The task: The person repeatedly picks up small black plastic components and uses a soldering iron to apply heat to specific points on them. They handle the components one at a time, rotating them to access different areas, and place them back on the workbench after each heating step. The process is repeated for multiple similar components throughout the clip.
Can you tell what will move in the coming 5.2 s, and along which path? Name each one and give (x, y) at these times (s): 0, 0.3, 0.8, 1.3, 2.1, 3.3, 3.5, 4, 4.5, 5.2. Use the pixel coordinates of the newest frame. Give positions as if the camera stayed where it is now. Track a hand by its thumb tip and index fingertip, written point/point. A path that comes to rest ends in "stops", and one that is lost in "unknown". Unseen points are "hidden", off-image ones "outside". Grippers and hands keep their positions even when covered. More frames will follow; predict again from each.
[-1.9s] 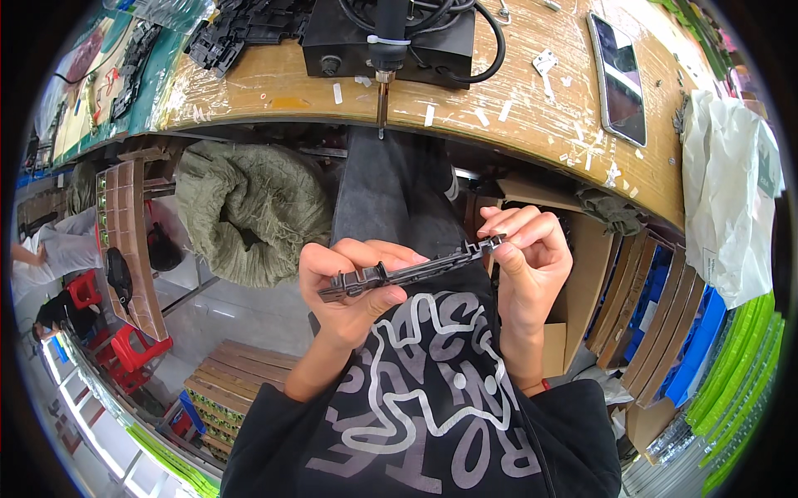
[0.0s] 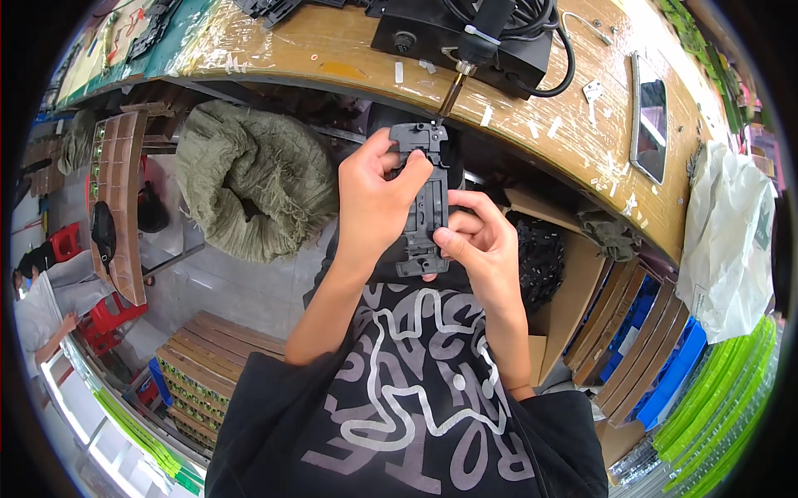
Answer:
black plastic chassis plate: (423, 202) (425, 203) (425, 201) (423, 199) (423, 195) (424, 192) (466, 197) hidden hidden hidden
black plastic chassis plate: hidden hidden hidden hidden hidden hidden hidden outside outside (276, 173)
left hand: (422, 157)/(420, 151) (424, 157)/(424, 154) (426, 156)/(425, 148) (420, 154)/(425, 141) (421, 148)/(425, 136) (424, 146)/(422, 141) (391, 137)/(381, 131) (283, 20)/outside (224, 27)/(215, 5) (211, 142)/(243, 123)
right hand: (438, 234)/(443, 199) (440, 236)/(444, 201) (440, 233)/(443, 199) (435, 229)/(440, 196) (439, 225)/(441, 193) (441, 221)/(444, 189) (482, 217)/(486, 201) (564, 265)/(568, 267) (685, 151)/(690, 145) (691, 147)/(695, 140)

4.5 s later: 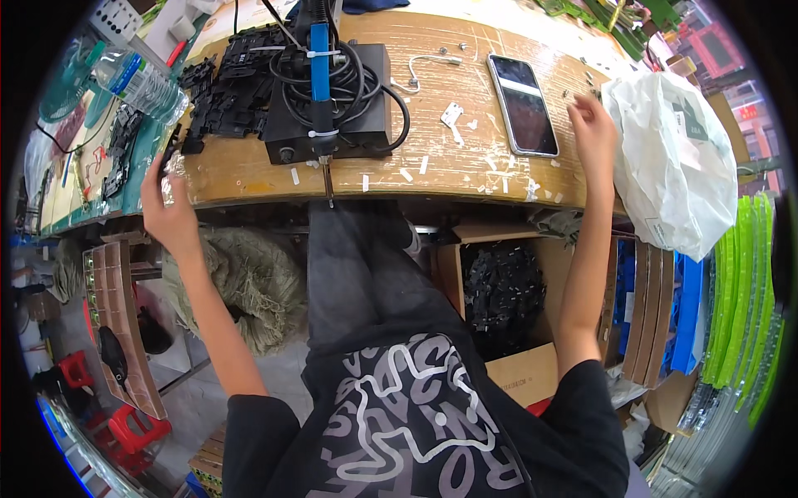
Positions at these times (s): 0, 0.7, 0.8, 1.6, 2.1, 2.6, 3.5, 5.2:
black plastic chassis plate: (170, 149) (234, 275) (265, 293) (365, 331) (380, 316) (381, 318) (357, 295) (346, 268)
small metal plate: hidden hidden hidden (392, 286) (387, 293) (386, 291) (354, 238) hidden
left hand: (171, 174)/(159, 157) (186, 263)/(203, 246) (228, 265)/(254, 248) (379, 317)/(401, 311) (389, 327)/(403, 317) (388, 329)/(398, 317) (351, 256)/(355, 246) (328, 221)/(338, 219)
right hand: (574, 109)/(578, 100) (574, 102)/(576, 92) (564, 116)/(568, 105) (403, 291)/(399, 249) (401, 288)/(382, 255) (399, 289)/(385, 256) (380, 269)/(374, 243) (366, 285)/(359, 265)

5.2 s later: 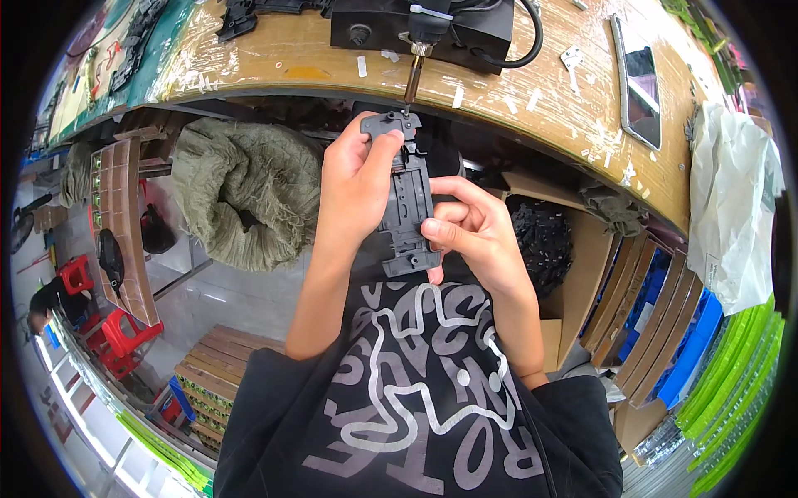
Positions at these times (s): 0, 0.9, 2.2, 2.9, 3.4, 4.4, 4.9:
black plastic chassis plate: (404, 195) (405, 189) (467, 194) hidden hidden hidden hidden
black plastic chassis plate: hidden hidden hidden (217, 1) outside (199, 67) (366, 148)
left hand: (394, 132)/(407, 132) (394, 127)/(405, 125) (312, 108)/(319, 113) (215, 23)/(194, 7) (156, 45)/(149, 44) (137, 127)/(153, 111) (343, 226)/(351, 172)
right hand: (427, 225)/(419, 195) (427, 216)/(419, 187) (484, 211)/(488, 194) (634, 217)/(634, 207) (675, 67)/(679, 62) (691, 41)/(693, 38) (602, 153)/(626, 139)

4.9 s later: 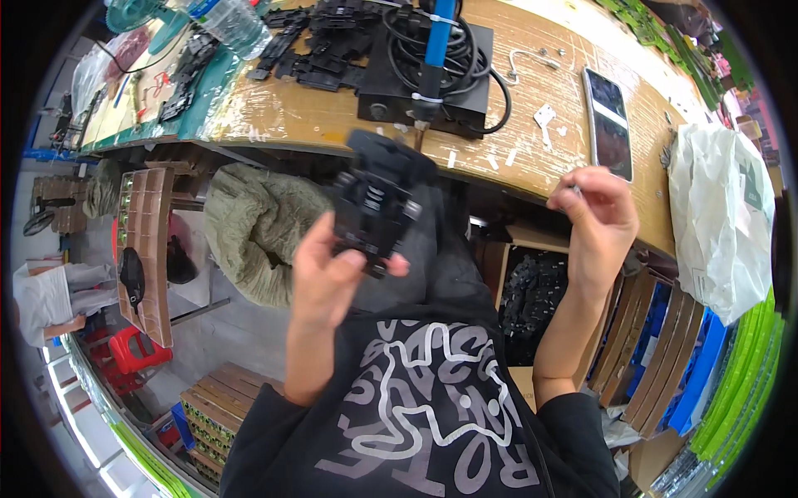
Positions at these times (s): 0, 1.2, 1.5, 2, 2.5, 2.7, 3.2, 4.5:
black plastic chassis plate: (379, 202) (428, 229) (422, 233) (445, 254) (456, 288) (461, 288) (460, 288) (409, 243)
small metal plate: (575, 190) (485, 250) (466, 262) (513, 260) (494, 267) (498, 266) hidden hidden
left hand: (361, 255)/(368, 219) (459, 268)/(460, 247) (455, 273)/(455, 250) (457, 288)/(454, 263) (460, 307)/(450, 294) (463, 309)/(453, 292) (457, 311)/(456, 286) (405, 201)/(407, 194)
right hand: (559, 195)/(577, 179) (475, 259)/(487, 250) (471, 263)/(485, 253) (514, 262)/(520, 259) (499, 267)/(506, 259) (503, 265)/(509, 258) (497, 263)/(496, 257) (425, 272)/(427, 241)

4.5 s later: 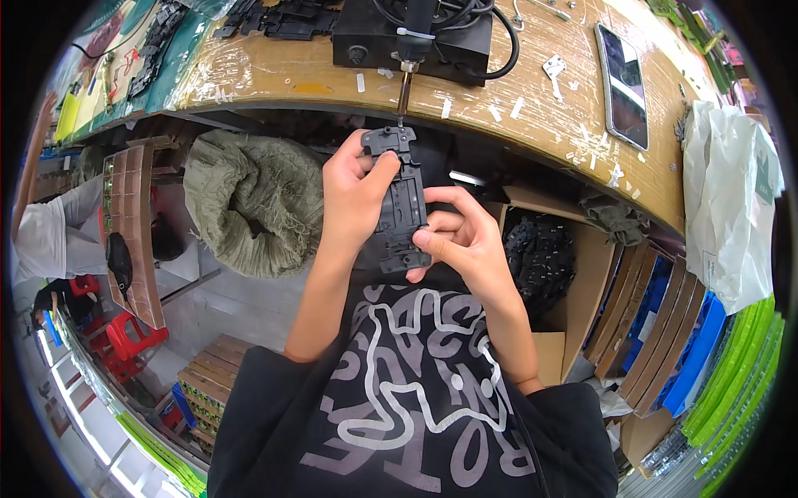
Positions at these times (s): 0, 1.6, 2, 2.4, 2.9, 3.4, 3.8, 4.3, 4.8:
black plastic chassis plate: (399, 202) (396, 195) (397, 196) (397, 195) (398, 195) (400, 196) (546, 239) hidden hidden
black plastic chassis plate: hidden hidden hidden hidden hidden hidden (302, 16) (277, 30) (212, 39)
left hand: (394, 154)/(396, 146) (389, 146)/(390, 138) (389, 149)/(390, 139) (389, 147)/(390, 139) (390, 150)/(392, 140) (395, 153)/(390, 147) (265, 65)/(261, 68) (260, 24)/(246, 35) (195, 49)/(169, 65)
right hand: (419, 236)/(421, 200) (418, 226)/(418, 190) (420, 228)/(419, 192) (419, 227)/(418, 192) (418, 227)/(418, 193) (424, 229)/(425, 195) (536, 239)/(547, 236) (609, 229)/(617, 222) (667, 122)/(666, 111)

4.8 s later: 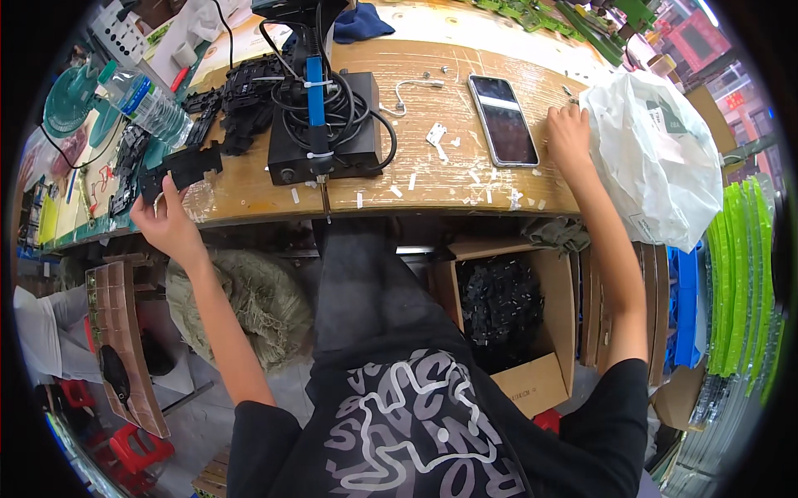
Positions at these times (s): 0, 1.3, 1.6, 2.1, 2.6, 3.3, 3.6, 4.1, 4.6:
black plastic chassis plate: (181, 168) (390, 315) (411, 322) (398, 311) (407, 304) (423, 292) (419, 293) (415, 309) (370, 308)
small metal plate: hidden hidden hidden hidden (505, 177) (436, 269) (435, 271) (434, 273) (387, 277)
left hand: (169, 177)/(149, 189) (382, 299)/(394, 287) (409, 308)/(418, 300) (402, 325)/(410, 300) (407, 285)/(434, 276) (438, 295)/(441, 287) (433, 299)/(432, 291) (418, 284)/(428, 290) (372, 290)/(390, 285)
right hand: (559, 128)/(556, 119) (552, 97)/(551, 82) (573, 85)/(566, 76) (565, 118)/(560, 112) (513, 179)/(513, 167) (443, 266)/(442, 258) (441, 270)/(439, 261) (439, 270)/(431, 267) (400, 271)/(389, 257)

